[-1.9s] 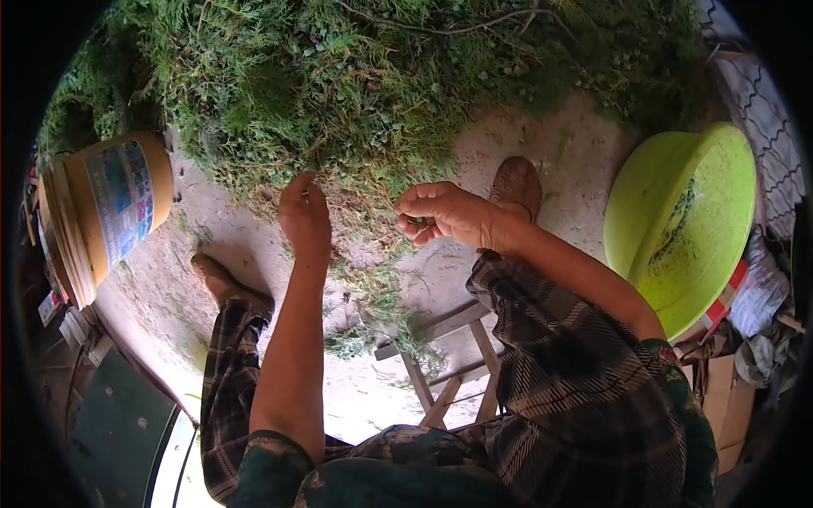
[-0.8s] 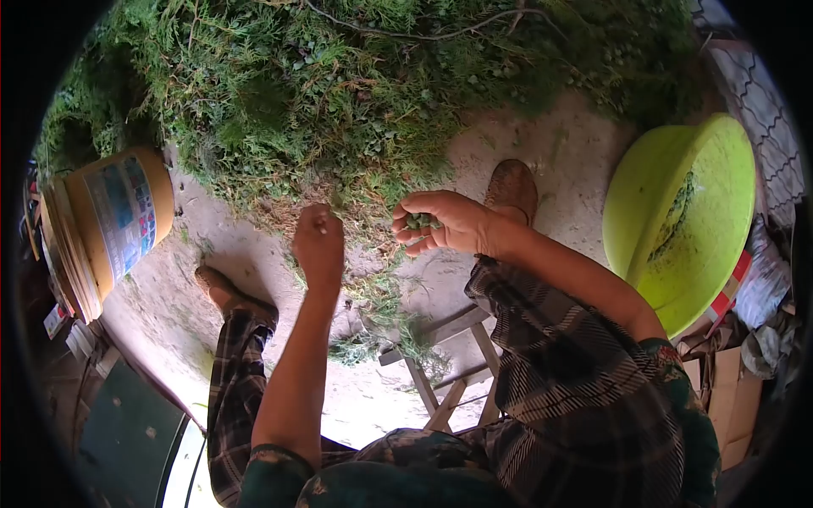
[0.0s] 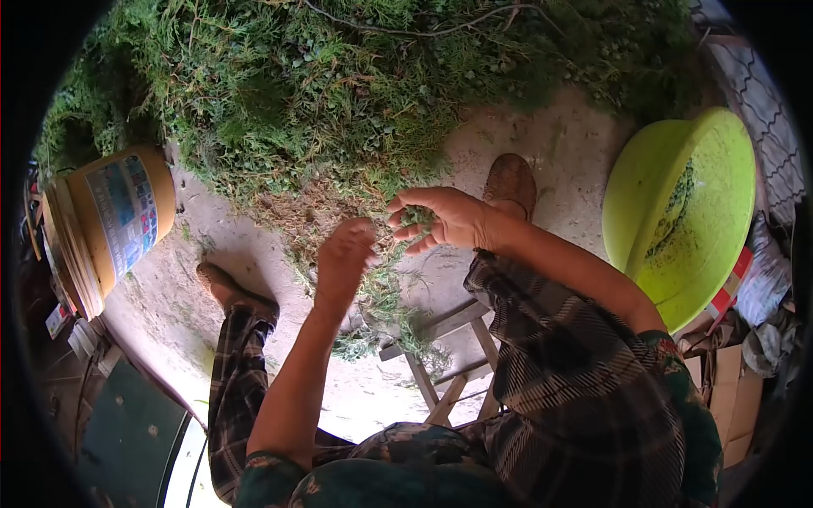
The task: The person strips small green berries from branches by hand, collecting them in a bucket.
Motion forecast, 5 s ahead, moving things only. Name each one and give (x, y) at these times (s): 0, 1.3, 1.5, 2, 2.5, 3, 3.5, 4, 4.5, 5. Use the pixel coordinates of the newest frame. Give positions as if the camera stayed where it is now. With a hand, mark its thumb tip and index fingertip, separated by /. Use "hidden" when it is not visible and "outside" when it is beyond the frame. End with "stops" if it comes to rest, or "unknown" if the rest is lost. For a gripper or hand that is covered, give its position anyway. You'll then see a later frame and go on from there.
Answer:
handful of green berries: (417, 217) (427, 227) (421, 225) (420, 220) (420, 205) (421, 201) (423, 193) (433, 197) (431, 222) (434, 206)
left hand: (358, 230)/(358, 220) (336, 198)/(338, 196) (316, 199)/(341, 196) (340, 193)/(365, 182) (342, 200)/(362, 188) (393, 226)/(392, 199) (390, 218)/(389, 212) (393, 219)/(389, 217) (401, 220)/(399, 218) (353, 161)/(344, 152)
right hand: (402, 196)/(397, 213) (406, 207)/(406, 225) (402, 205)/(403, 224) (405, 195)/(397, 214) (416, 172)/(396, 193) (421, 165)/(394, 187) (423, 164)/(398, 181) (428, 161)/(409, 179) (408, 197)/(402, 214) (422, 177)/(412, 189)

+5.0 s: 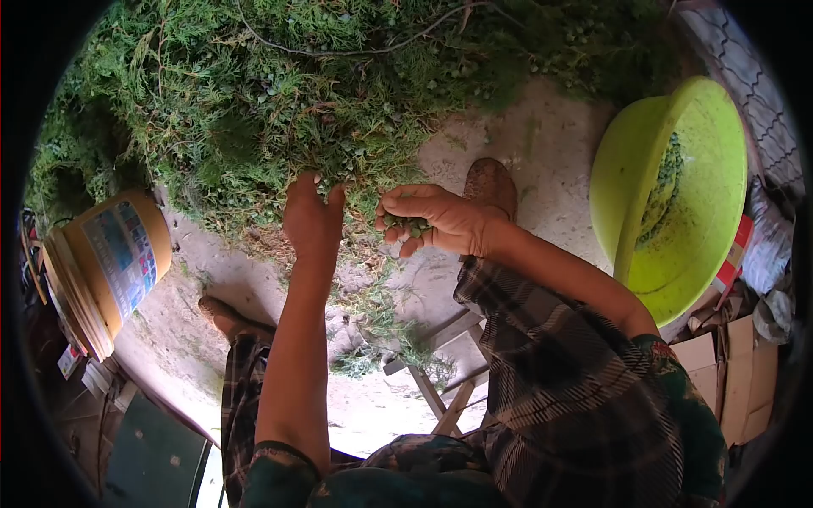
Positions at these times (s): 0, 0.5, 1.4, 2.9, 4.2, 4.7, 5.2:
left hand: (327, 188)/(318, 180) (326, 219)/(329, 217) (340, 229)/(336, 222) (364, 218)/(365, 217) (314, 220)/(311, 216) (349, 214)/(343, 209) (352, 214)/(343, 207)
right hand: (391, 199)/(383, 210) (386, 205)/(383, 220) (379, 207)/(385, 223) (377, 206)/(379, 224) (658, 210)/(666, 185) (385, 211)/(390, 223) (386, 214)/(387, 225)

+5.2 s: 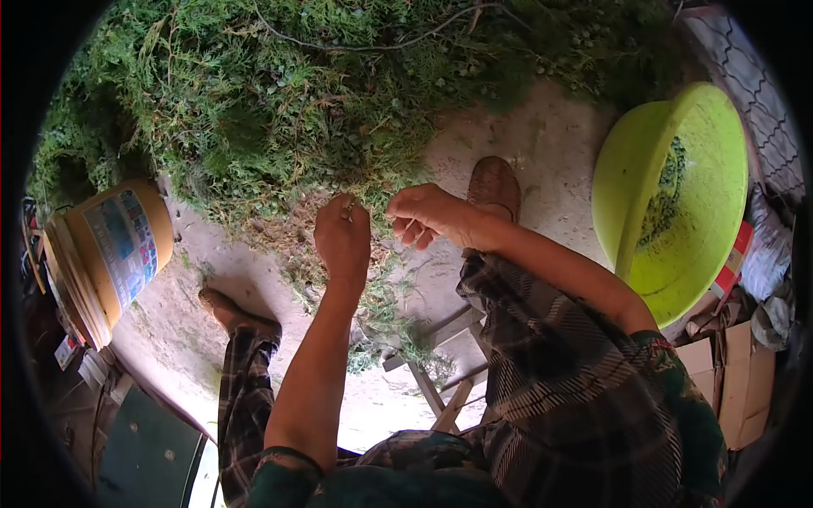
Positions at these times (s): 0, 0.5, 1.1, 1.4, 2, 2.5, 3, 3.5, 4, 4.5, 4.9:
handful of green berries: hidden hidden (335, 228) (332, 231) (393, 217) (397, 220) (392, 224) (403, 224) (397, 209) (411, 218) (421, 224)
left hand: (358, 207)/(349, 200) (345, 190)/(332, 183) (331, 203)/(329, 202) (315, 218)/(337, 204) (337, 229)/(343, 208) (374, 230)/(376, 213) (363, 224)/(363, 222) (334, 222)/(338, 222) (366, 221)/(371, 211) (376, 228)/(373, 221) (289, 219)/(283, 213)
right hand: (392, 208)/(393, 219) (399, 198)/(398, 219) (390, 200)/(389, 220) (374, 207)/(371, 224) (382, 187)/(365, 212) (385, 199)/(370, 214) (385, 206)/(372, 215) (388, 202)/(375, 213) (395, 182)/(376, 198) (386, 215)/(378, 229) (393, 204)/(393, 219)

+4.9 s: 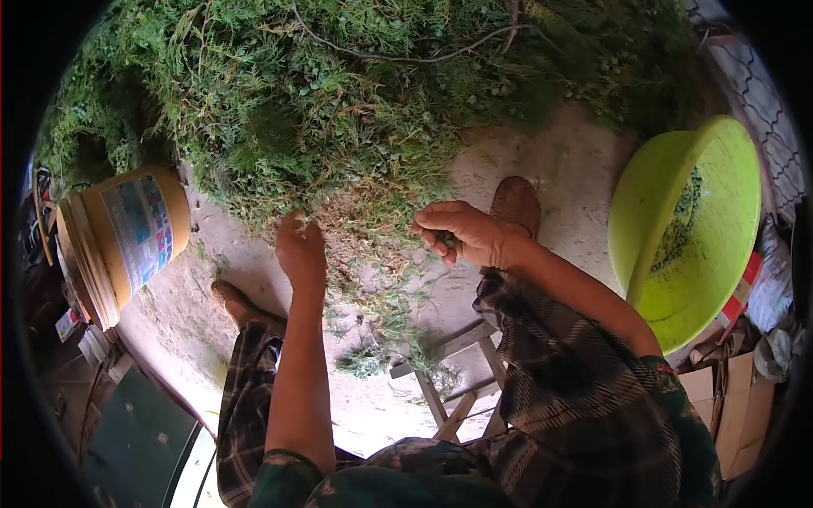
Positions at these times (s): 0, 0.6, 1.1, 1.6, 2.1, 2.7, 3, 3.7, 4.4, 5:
handful of green berries: (445, 239) (438, 243) (383, 219) (408, 227) (415, 229) (428, 248) (425, 251) (427, 248) (422, 240) (422, 246)
small green cypress sprig: hidden (306, 235) (348, 234) (364, 224) (377, 219) hidden hidden hidden hidden hidden
left hand: (312, 222)/(307, 215) (298, 235)/(298, 228) (339, 241)/(339, 225) (345, 232)/(349, 223) (362, 229)/(366, 214) (317, 237)/(314, 234) (335, 234)/(331, 229) (361, 249)/(355, 243) (348, 238)/(348, 234) (294, 235)/(290, 235)
right hand: (419, 217)/(417, 231) (410, 225)/(410, 236) (362, 235)/(365, 234) (392, 208)/(373, 213) (396, 202)/(383, 220) (393, 222)/(415, 244) (390, 230)/(407, 245) (397, 228)/(400, 243) (405, 213)/(399, 233) (405, 221)/(403, 242)

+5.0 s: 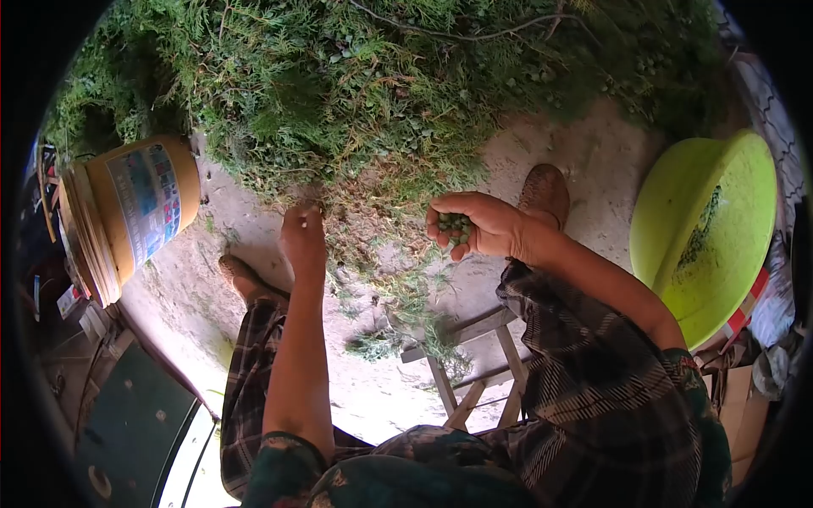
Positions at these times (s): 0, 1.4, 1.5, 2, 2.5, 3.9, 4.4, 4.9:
left hand: (313, 209)/(308, 209) (320, 194)/(314, 186) (323, 191)/(310, 182) (322, 193)/(315, 189) (327, 204)/(329, 201) (400, 218)/(398, 209) (362, 183)/(352, 186) (383, 193)/(379, 186)

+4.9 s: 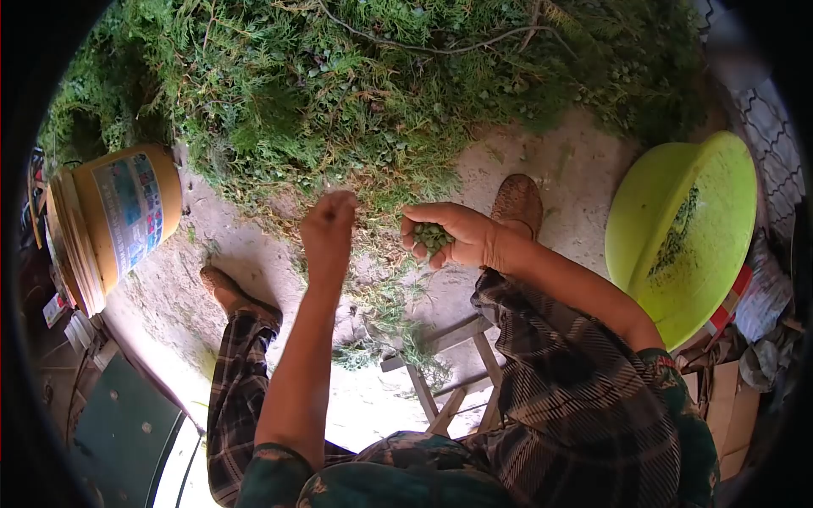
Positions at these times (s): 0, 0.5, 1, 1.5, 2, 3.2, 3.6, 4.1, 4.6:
handful of green berries: (431, 236) (431, 240) (429, 240) (430, 235) (431, 232) (431, 231) (449, 211) hidden hidden
left hand: (358, 205)/(355, 198) (349, 195)/(351, 192) (361, 188)/(358, 178) (360, 194)/(358, 195) (384, 222)/(385, 219) (395, 223)/(390, 217) (379, 183)/(371, 180) (368, 233)/(372, 226) (369, 182)/(366, 172)
right hand: (410, 205)/(407, 233) (406, 210)/(410, 239) (407, 211)/(403, 236) (407, 210)/(406, 227) (405, 212)/(407, 218) (411, 208)/(402, 209) (437, 180)/(427, 195) (715, 235)/(709, 224) (461, 172)/(458, 167)

